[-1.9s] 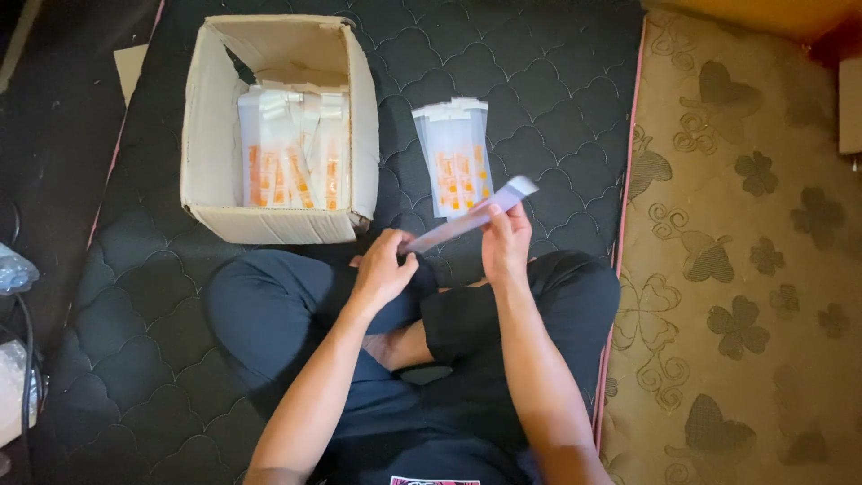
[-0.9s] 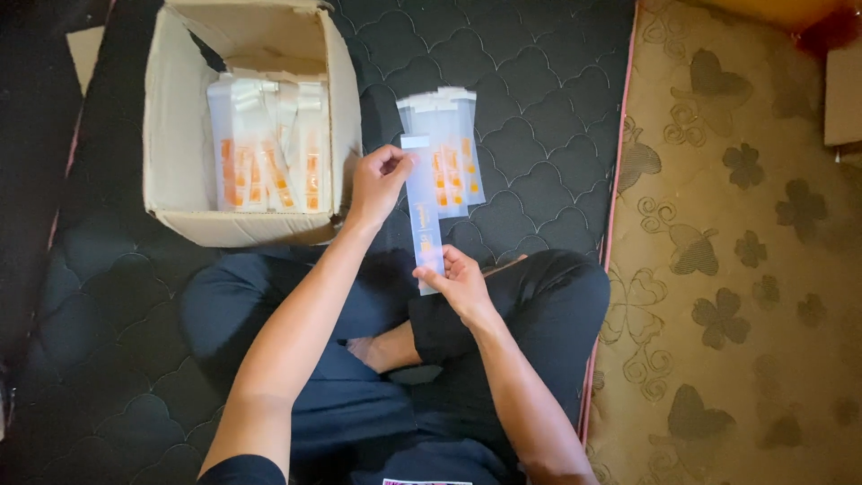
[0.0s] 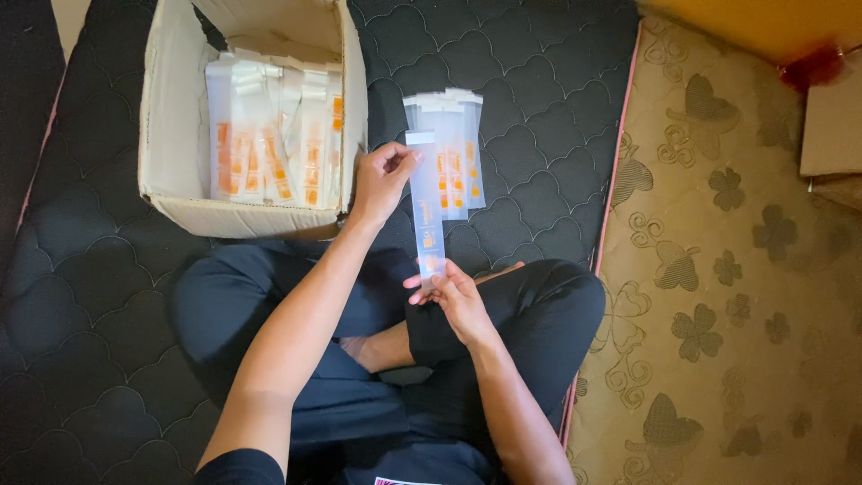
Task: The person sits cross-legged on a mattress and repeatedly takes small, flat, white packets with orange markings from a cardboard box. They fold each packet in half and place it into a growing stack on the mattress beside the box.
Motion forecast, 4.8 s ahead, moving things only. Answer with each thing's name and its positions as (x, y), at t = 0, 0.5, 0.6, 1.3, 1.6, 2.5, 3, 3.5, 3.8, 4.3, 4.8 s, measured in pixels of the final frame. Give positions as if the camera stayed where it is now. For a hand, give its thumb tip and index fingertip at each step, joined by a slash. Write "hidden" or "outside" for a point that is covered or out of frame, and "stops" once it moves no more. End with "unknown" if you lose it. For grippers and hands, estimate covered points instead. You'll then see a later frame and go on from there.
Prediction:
translucent white packet with orange markings: (427, 209) (428, 207) (436, 202) (455, 241) (446, 240) (424, 235) (430, 234) (455, 230) (445, 220) (436, 213) (422, 213)
left hand: (421, 154)/(421, 161) (419, 151)/(419, 160) (415, 152)/(415, 163) (427, 242)/(424, 242) (398, 241)/(393, 240) (374, 239)/(374, 237) (376, 240)/(376, 239) (427, 228)/(426, 213) (441, 193)/(442, 190) (426, 144)/(426, 144) (416, 143)/(417, 142)
right hand: (433, 278)/(421, 258) (437, 275)/(428, 259) (451, 264)/(448, 254) (439, 242)/(440, 257) (458, 239)/(460, 245) (484, 238)/(489, 238) (493, 232)/(495, 229) (460, 205)/(465, 200) (443, 211)/(460, 193) (440, 246)/(440, 235) (434, 265)/(423, 254)

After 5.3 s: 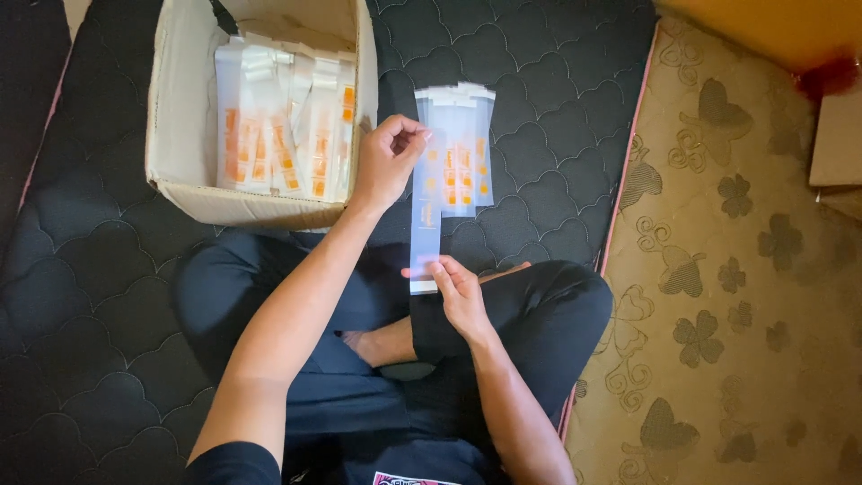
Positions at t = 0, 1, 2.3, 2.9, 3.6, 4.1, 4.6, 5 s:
translucent white packet with orange markings: (427, 212) (439, 234) (449, 209) (452, 213) (455, 141) (454, 147) stops
left hand: (428, 135)/(427, 133) (428, 183)/(430, 183) (445, 148)/(445, 157) (447, 153)/(447, 160) (439, 94)/(441, 89) (438, 105)/(438, 91) (454, 76)/(473, 56) (257, 84)/(252, 74)
right hand: (432, 262)/(415, 264) (457, 268)/(445, 275) (446, 268)/(440, 256) (447, 283)/(444, 269) (462, 191)/(458, 191) (457, 194)/(455, 193) (431, 147)/(439, 148) (293, 117)/(297, 121)

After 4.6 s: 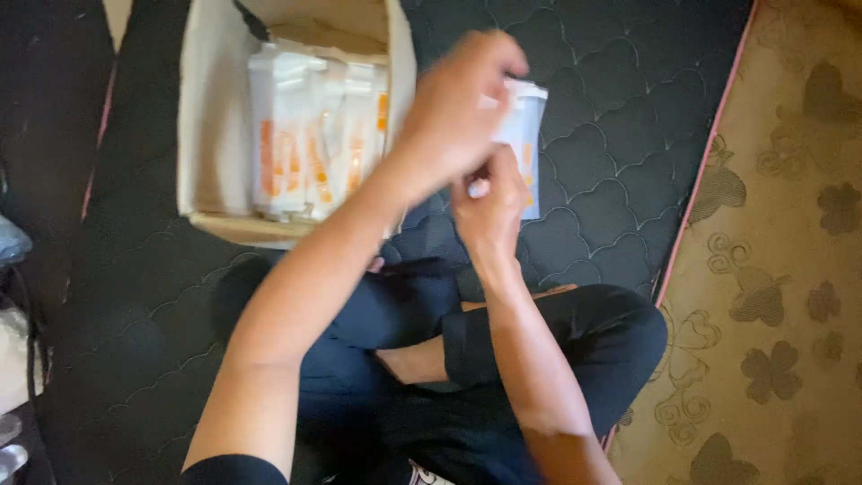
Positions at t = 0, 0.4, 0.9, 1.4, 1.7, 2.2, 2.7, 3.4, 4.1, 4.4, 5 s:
translucent white packet with orange markings: hidden hidden (308, 129) (295, 127) (324, 170) (493, 311) (463, 292) (479, 229) (476, 227) (478, 226) (520, 248)
left hand: (495, 95)/(518, 73) (288, 93)/(284, 81) (303, 115)/(299, 99) (286, 110)/(231, 66) (321, 132)/(272, 75) (440, 266)/(440, 244) (397, 284)/(400, 274) (408, 234)/(396, 210) (410, 222)/(411, 214) (413, 229)/(416, 217) (483, 254)/(482, 228)
right hand: (466, 173)/(475, 178) (327, 123)/(330, 126) (339, 130)/(346, 107) (293, 121)/(300, 126) (297, 194)/(310, 192) (451, 307)/(456, 302) (490, 302)/(502, 283) (557, 230)/(557, 223) (553, 227)/(552, 220) (551, 228)/(554, 220) (523, 226)/(550, 184)

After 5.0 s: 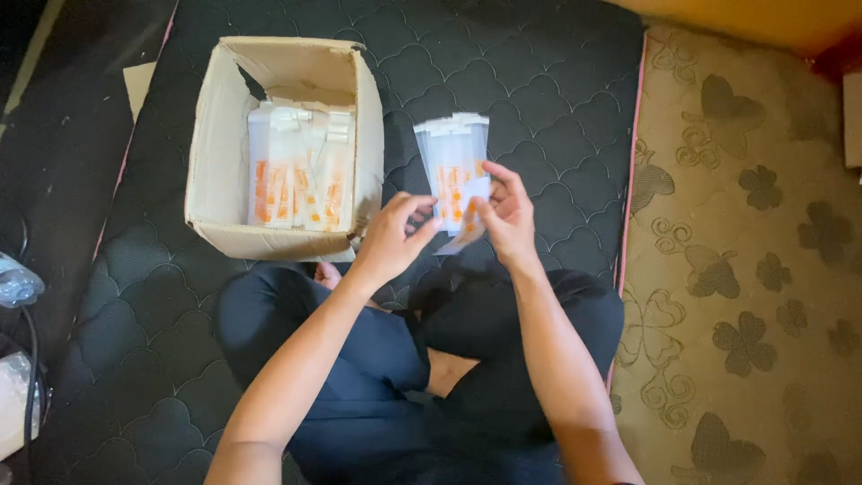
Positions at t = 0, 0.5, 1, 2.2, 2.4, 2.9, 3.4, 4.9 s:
translucent white packet with orange markings: (471, 218) (445, 224) (434, 232) (434, 233) (462, 206) (479, 253) (466, 232) (470, 235)
left hand: (439, 223)/(437, 203) (436, 159)/(436, 160) (427, 167)/(430, 173) (423, 167)/(428, 176) (413, 182)/(417, 181) (444, 254)/(443, 256) (404, 230)/(402, 231) (414, 243)/(411, 239)
right hand: (471, 198)/(486, 161) (435, 233)/(450, 205) (434, 273)/(421, 266) (433, 282)/(424, 273) (484, 255)/(485, 248) (450, 246)/(451, 242) (485, 229)/(490, 229) (512, 225)/(519, 220)

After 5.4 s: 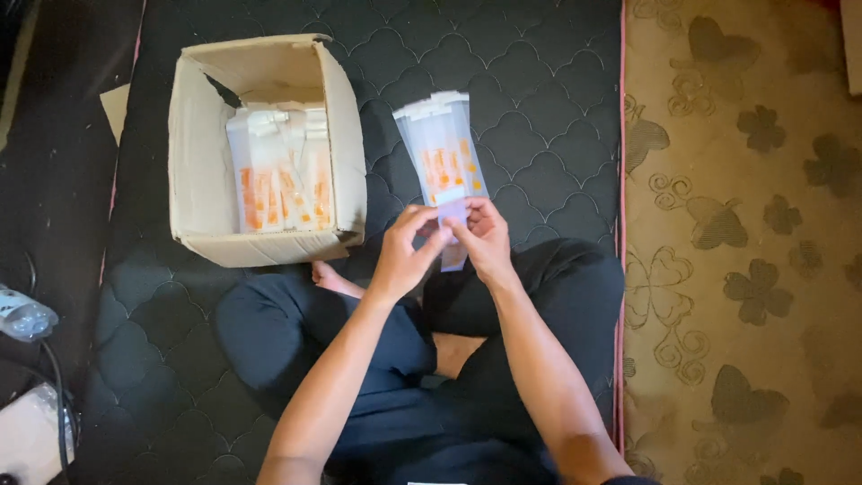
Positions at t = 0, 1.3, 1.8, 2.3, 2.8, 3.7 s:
translucent white packet with orange markings: (453, 229) (417, 204) (415, 207) (412, 208) (444, 223) (419, 226)
left hand: (449, 231)/(449, 215) (401, 148)/(407, 152) (400, 156)/(404, 162) (401, 155)/(403, 160) (430, 184)/(418, 151) (406, 162)/(408, 168)
right hand: (448, 220)/(461, 204) (432, 266)/(437, 255) (432, 270)/(433, 261) (427, 273)/(428, 276) (464, 193)/(452, 204) (431, 255)/(422, 248)

